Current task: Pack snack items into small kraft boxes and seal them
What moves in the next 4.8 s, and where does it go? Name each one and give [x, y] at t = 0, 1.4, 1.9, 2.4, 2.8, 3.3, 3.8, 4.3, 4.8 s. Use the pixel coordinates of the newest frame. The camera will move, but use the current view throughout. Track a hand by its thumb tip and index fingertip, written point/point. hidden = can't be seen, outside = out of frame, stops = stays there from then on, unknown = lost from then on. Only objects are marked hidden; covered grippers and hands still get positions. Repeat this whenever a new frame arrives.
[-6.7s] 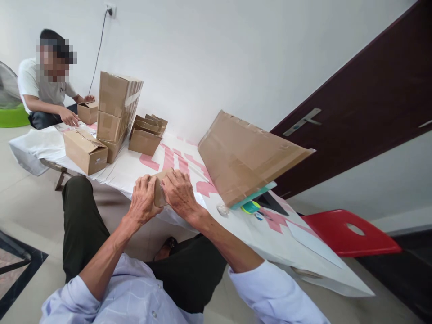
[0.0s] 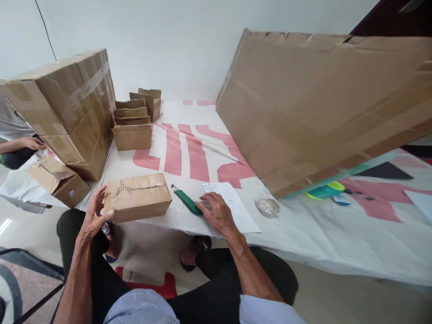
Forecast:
small kraft cardboard box: [137, 197] [138, 200] [138, 200] [137, 201] [139, 205] [136, 205] [138, 200] [138, 199] [138, 206]
green utility knife: [187, 201] [183, 197] [167, 181] [179, 170] [183, 201] [184, 204] [185, 210] stops
left hand: [114, 210]/[106, 187] [121, 213]/[120, 200] [122, 214]/[124, 211] [117, 224]/[123, 215] [120, 221]/[120, 217] [122, 221]/[116, 187] [121, 224]/[110, 180] [121, 223]/[111, 184] [124, 208]/[114, 178]
right hand: [198, 201]/[198, 201] [184, 198]/[186, 197] [168, 183]/[163, 182] [176, 177]/[174, 176] [184, 199]/[186, 199] [151, 203]/[144, 204] [151, 208]/[146, 174] [155, 183]/[159, 164] [158, 181]/[158, 171]

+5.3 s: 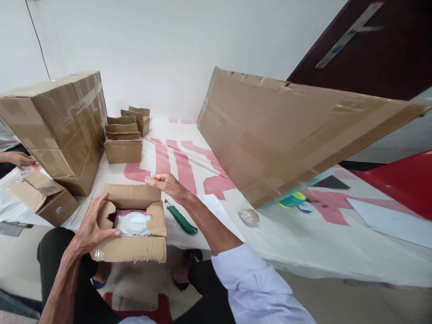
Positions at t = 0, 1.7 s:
left hand: [119, 228]/[108, 194] [119, 216]/[116, 192]
right hand: [145, 182]/[149, 188] [157, 182]/[157, 188]

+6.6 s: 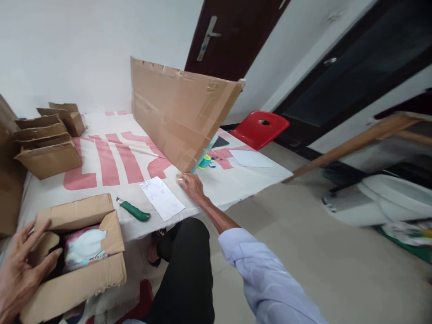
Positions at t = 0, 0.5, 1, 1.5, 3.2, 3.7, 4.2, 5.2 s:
small kraft cardboard box: hidden [75, 257] [75, 263] [78, 257] outside outside outside [67, 252]
pastel soft packet with white lid: [86, 248] [86, 248] [86, 248] [86, 248] [40, 240] [34, 197] [38, 198] [24, 205]
right hand: [180, 180]/[179, 180] [162, 189]/[158, 185] [95, 256]/[101, 252] [110, 242]/[104, 233] [49, 231]/[39, 194] [57, 187]/[55, 187] [60, 188]/[66, 190] [91, 209]/[95, 197]

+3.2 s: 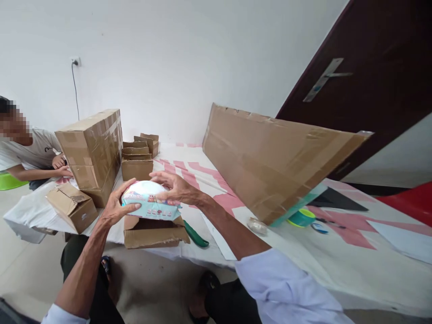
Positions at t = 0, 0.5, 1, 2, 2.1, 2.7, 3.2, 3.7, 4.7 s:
small kraft cardboard box: [155, 230] [155, 230] [155, 230] [156, 217] [157, 217] [161, 217] [163, 217] [163, 220] [155, 198]
pastel soft packet with white lid: [150, 200] [140, 179] [142, 181] [131, 182] [131, 183] [140, 175] [141, 178] [144, 181] [137, 176]
right hand: [155, 197]/[148, 177] [152, 178]/[148, 179] [152, 180]/[151, 184] [165, 203]/[166, 197] [166, 204]/[166, 200] [170, 203]/[170, 209] [172, 203]/[171, 209] [173, 204]/[170, 209] [175, 198]/[169, 192]

